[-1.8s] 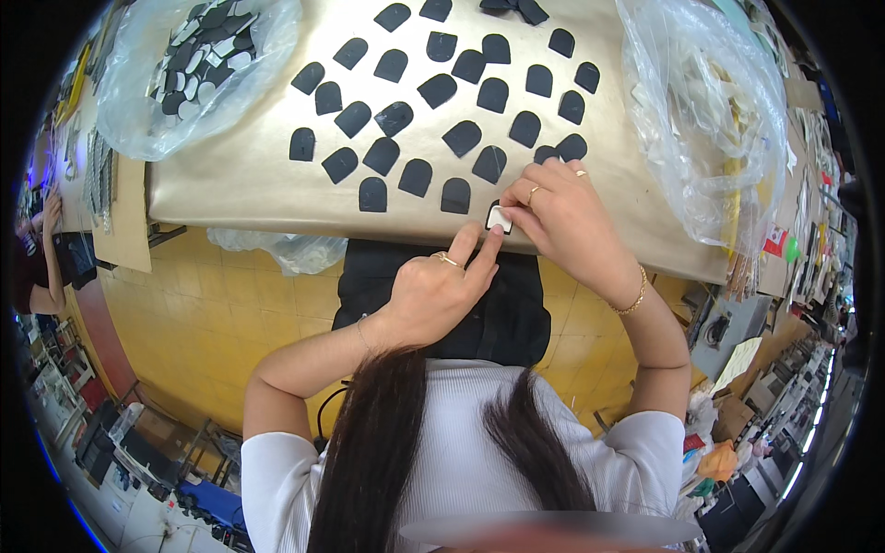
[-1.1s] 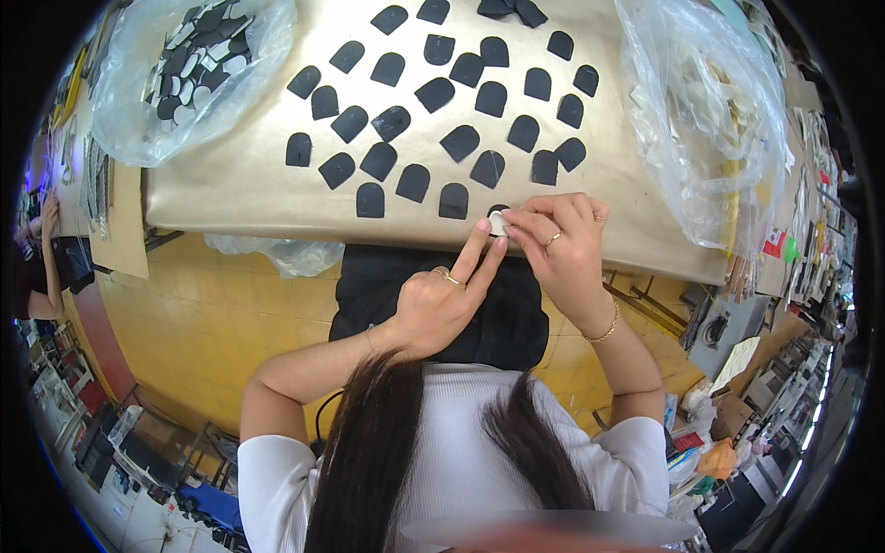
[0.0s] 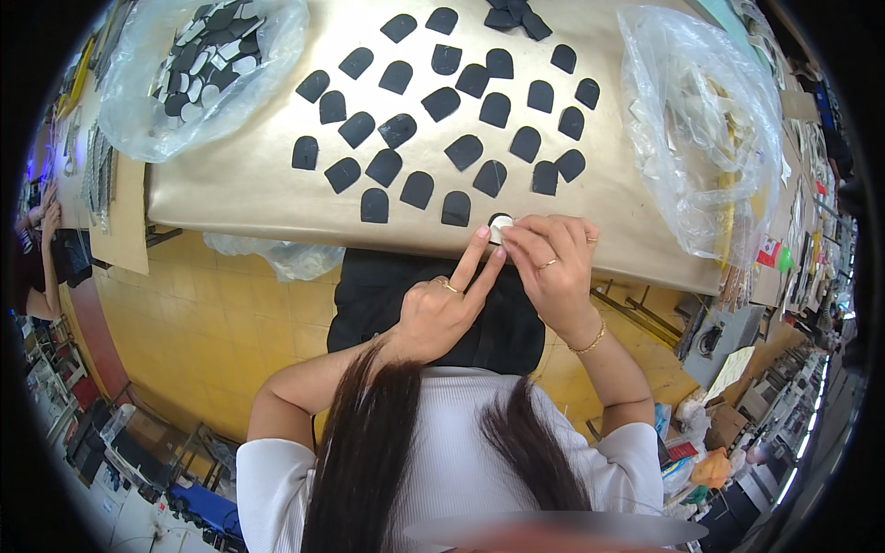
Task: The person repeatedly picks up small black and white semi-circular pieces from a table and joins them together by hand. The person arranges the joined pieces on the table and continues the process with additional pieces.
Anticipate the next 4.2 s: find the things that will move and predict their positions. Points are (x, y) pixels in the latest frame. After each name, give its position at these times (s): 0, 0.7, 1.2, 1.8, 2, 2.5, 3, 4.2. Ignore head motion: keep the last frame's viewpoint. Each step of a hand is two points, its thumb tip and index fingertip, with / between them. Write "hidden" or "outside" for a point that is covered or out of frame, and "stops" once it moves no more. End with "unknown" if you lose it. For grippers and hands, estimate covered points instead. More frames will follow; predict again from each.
white semi-circular piece: (499, 229) (517, 254) (506, 220) (503, 242) (501, 248) (512, 257) (498, 233) (499, 228)
left hand: (473, 286)/(494, 253) (485, 290)/(489, 252) (483, 243)/(499, 220) (483, 261)/(485, 243) (487, 239)/(490, 237) (497, 240)/(500, 236) (471, 286)/(491, 260) (478, 286)/(496, 247)
right hand: (506, 246)/(506, 225) (526, 268)/(529, 263) (502, 245)/(512, 235) (506, 266)/(510, 262) (549, 294)/(556, 291) (530, 275)/(535, 259) (504, 227)/(511, 218) (507, 231)/(509, 209)

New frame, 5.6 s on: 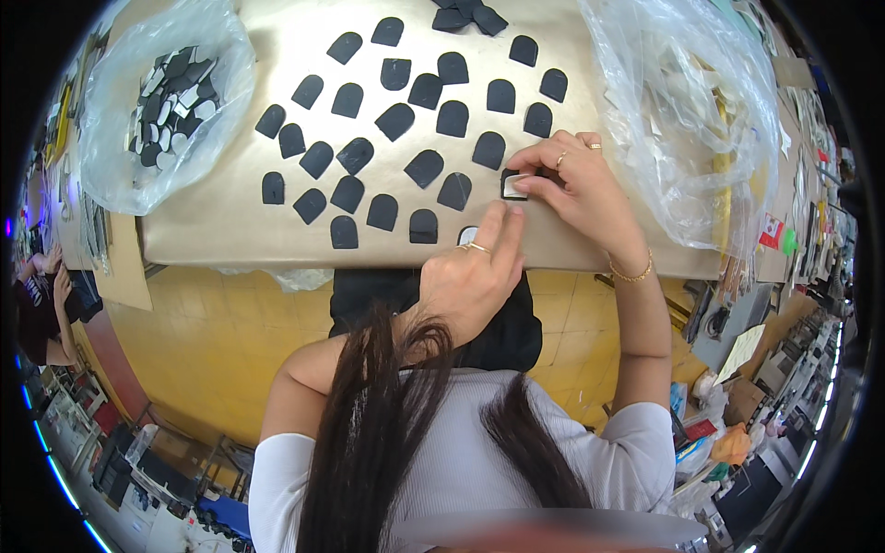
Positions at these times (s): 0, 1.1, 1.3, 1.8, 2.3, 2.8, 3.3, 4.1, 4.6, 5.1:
left hand: (512, 260)/(517, 211) (521, 241)/(518, 197) (527, 240)/(528, 193) (531, 231)/(530, 177) (530, 229)/(529, 175) (525, 223)/(531, 177) (538, 219)/(535, 172) (543, 195)/(532, 140) (524, 188)/(521, 147) (507, 259)/(505, 208)
right hand: (520, 185)/(514, 167) (554, 145)/(559, 141) (546, 152)/(551, 151) (542, 154)/(549, 152) (550, 152)/(560, 139) (544, 171)/(549, 155) (553, 117)/(554, 111) (543, 113)/(544, 107) (554, 119)/(564, 111) (517, 183)/(517, 167)

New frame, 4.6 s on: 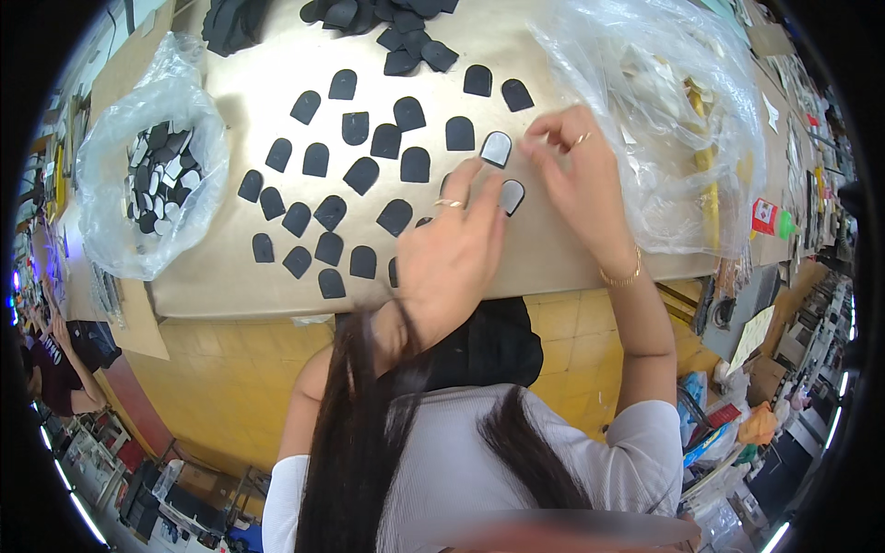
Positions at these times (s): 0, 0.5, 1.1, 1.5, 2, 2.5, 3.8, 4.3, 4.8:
white semi-circular piece: hidden hidden (485, 220) (492, 254) (460, 190) (460, 189) (441, 191) stops
white semi-circular piece: hidden hidden hidden hidden hidden hidden (413, 273) (464, 285) (438, 232)
left hand: (497, 225)/(488, 185) (489, 294)/(481, 247) (494, 293)/(485, 244) (494, 292)/(486, 245) (475, 268)/(459, 216) (477, 262)/(457, 209) (330, 242)/(427, 168) (423, 285)/(437, 283) (446, 317)/(431, 276)
right hand: (517, 152)/(527, 142) (490, 220)/(488, 206) (496, 224)/(492, 211) (501, 241)/(506, 231) (465, 186)/(475, 179) (462, 186)/(470, 178) (435, 273)/(423, 257) (461, 278)/(459, 281) (447, 226)/(445, 212)

